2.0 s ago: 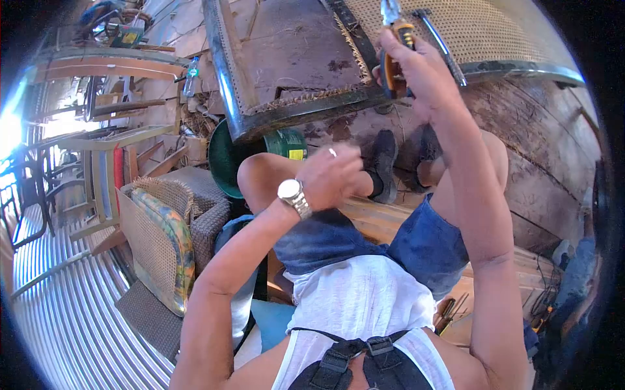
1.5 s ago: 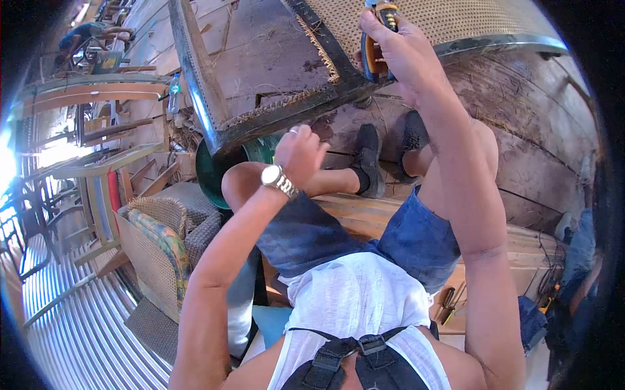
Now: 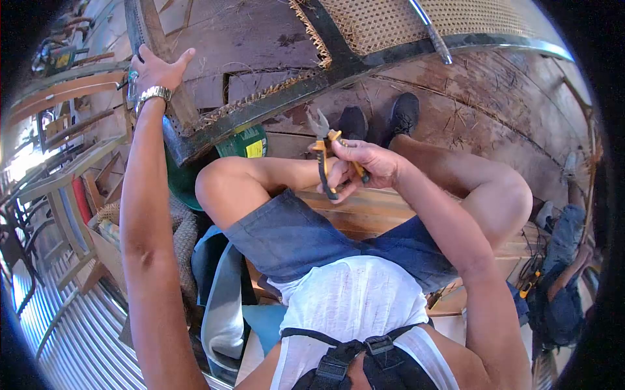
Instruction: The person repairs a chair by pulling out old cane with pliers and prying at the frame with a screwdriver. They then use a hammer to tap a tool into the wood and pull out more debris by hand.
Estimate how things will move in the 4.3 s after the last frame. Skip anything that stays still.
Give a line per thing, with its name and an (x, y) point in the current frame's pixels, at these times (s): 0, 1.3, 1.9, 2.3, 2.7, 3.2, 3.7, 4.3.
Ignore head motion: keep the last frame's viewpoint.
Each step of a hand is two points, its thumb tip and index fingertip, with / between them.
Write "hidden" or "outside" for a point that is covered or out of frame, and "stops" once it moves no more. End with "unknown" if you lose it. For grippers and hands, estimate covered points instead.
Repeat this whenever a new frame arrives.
yellow and black pliers: (327, 144) (308, 108) (304, 110) (312, 110) (318, 109) (320, 126) (308, 113) (305, 107)
right hand: (337, 138)/(322, 157) (316, 102)/(295, 130) (306, 104)/(282, 117) (312, 107)/(301, 124) (312, 118)/(321, 115) (327, 127)/(318, 151) (320, 109)/(293, 129) (309, 101)/(286, 125)

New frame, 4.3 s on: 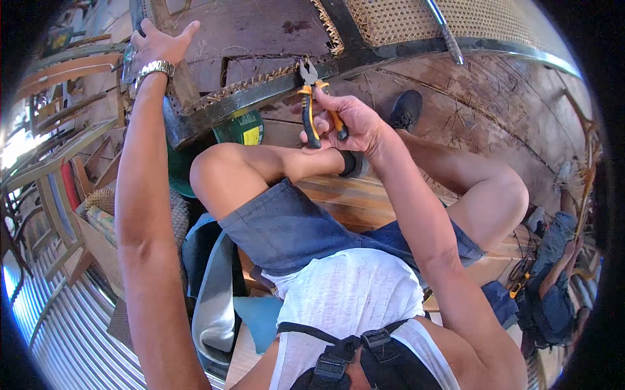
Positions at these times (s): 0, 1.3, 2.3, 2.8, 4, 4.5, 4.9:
yellow and black pliers: (313, 93) (328, 113) (318, 97) (316, 99) (316, 100) (317, 100) (315, 94)
right hand: (319, 87)/(293, 110) (329, 129)/(329, 132) (333, 91)/(319, 109) (312, 107)/(308, 116) (335, 98)/(303, 110) (334, 96)/(308, 111) (328, 90)/(298, 107)

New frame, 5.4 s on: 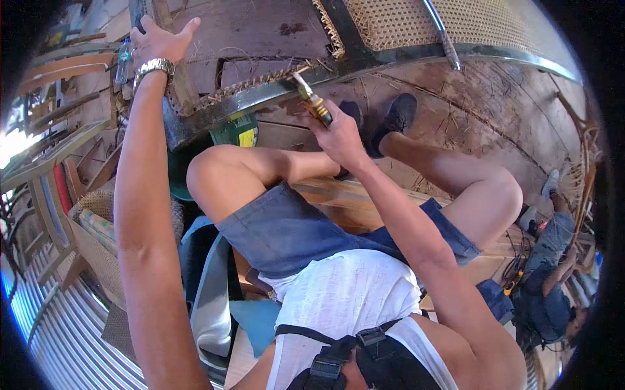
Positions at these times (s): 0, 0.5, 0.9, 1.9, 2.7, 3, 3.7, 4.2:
yellow and black pliers: (314, 103) (313, 109) (312, 104) (309, 99) (310, 97) (313, 97) (369, 136) (439, 31)
right hand: (306, 122)/(314, 116) (330, 111)/(300, 122) (327, 102)/(296, 115) (324, 99)/(295, 115) (315, 101)/(290, 110) (329, 94)/(295, 106) (366, 150)/(357, 149) outside

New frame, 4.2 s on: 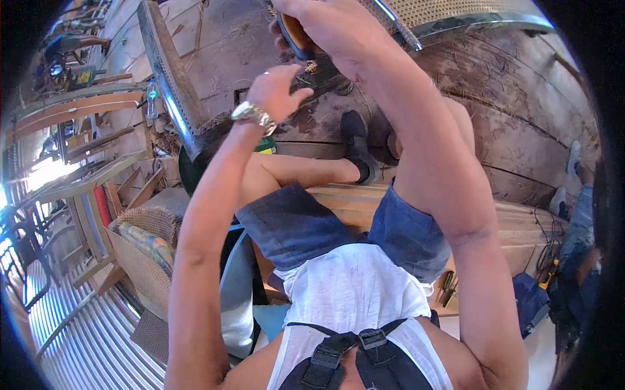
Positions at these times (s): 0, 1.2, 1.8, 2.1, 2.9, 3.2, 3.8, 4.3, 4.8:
yellow and black pliers: (291, 24) (479, 288) stops
black and yellow screwdriver: hidden (445, 283) (454, 280) (459, 278) (332, 73) (323, 68) (323, 67) (323, 65) (301, 58)
left hand: (307, 88)/(294, 68) (212, 50)/(204, 52) (180, 79)/(167, 73) (189, 72)/(157, 81) (184, 68)/(156, 87) stops
right hand: outside/(279, 13) (476, 289)/(475, 293) (445, 288)/(455, 286) (459, 281)/(470, 273) (338, 61)/(354, 54) (323, 59)/(339, 52) (323, 56)/(338, 50) (322, 55)/(338, 47) (297, 48)/(306, 35)

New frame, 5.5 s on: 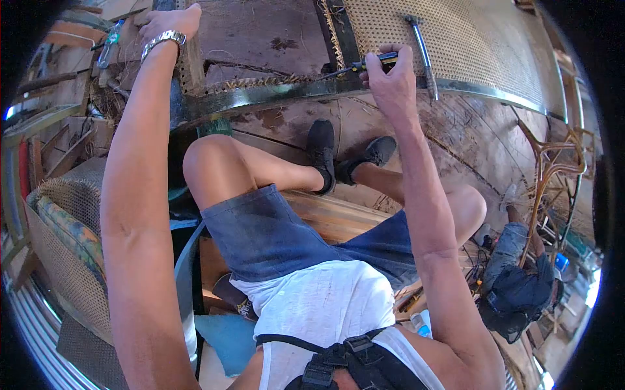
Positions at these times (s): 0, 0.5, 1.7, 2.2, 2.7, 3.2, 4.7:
black and yellow screwdriver: (357, 66) (343, 71) (331, 78) (325, 80) (325, 74) (335, 81) (376, 132)
right hand: (370, 56)/(381, 51) (348, 67)/(366, 56) (354, 94)/(329, 76) (344, 88)/(325, 78) (339, 74)/(337, 73) (335, 82)/(340, 76) (362, 111)/(354, 103)

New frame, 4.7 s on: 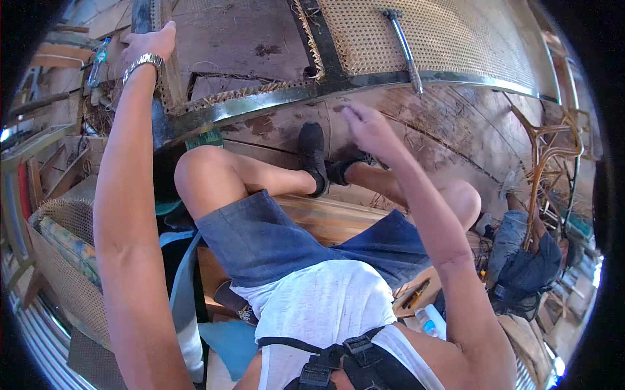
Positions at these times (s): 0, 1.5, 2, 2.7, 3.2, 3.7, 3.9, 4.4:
black and yellow screwdriver: (359, 132) (324, 81) (366, 138) (365, 147) (338, 222) (347, 214) (349, 207) (328, 221)
right hand: (343, 112)/(336, 104) (342, 85)/(332, 79) (358, 125)/(349, 110) (348, 110)/(336, 102) (332, 171)/(328, 187) (347, 175)/(335, 177) (350, 170)/(339, 173) (329, 217)/(323, 220)

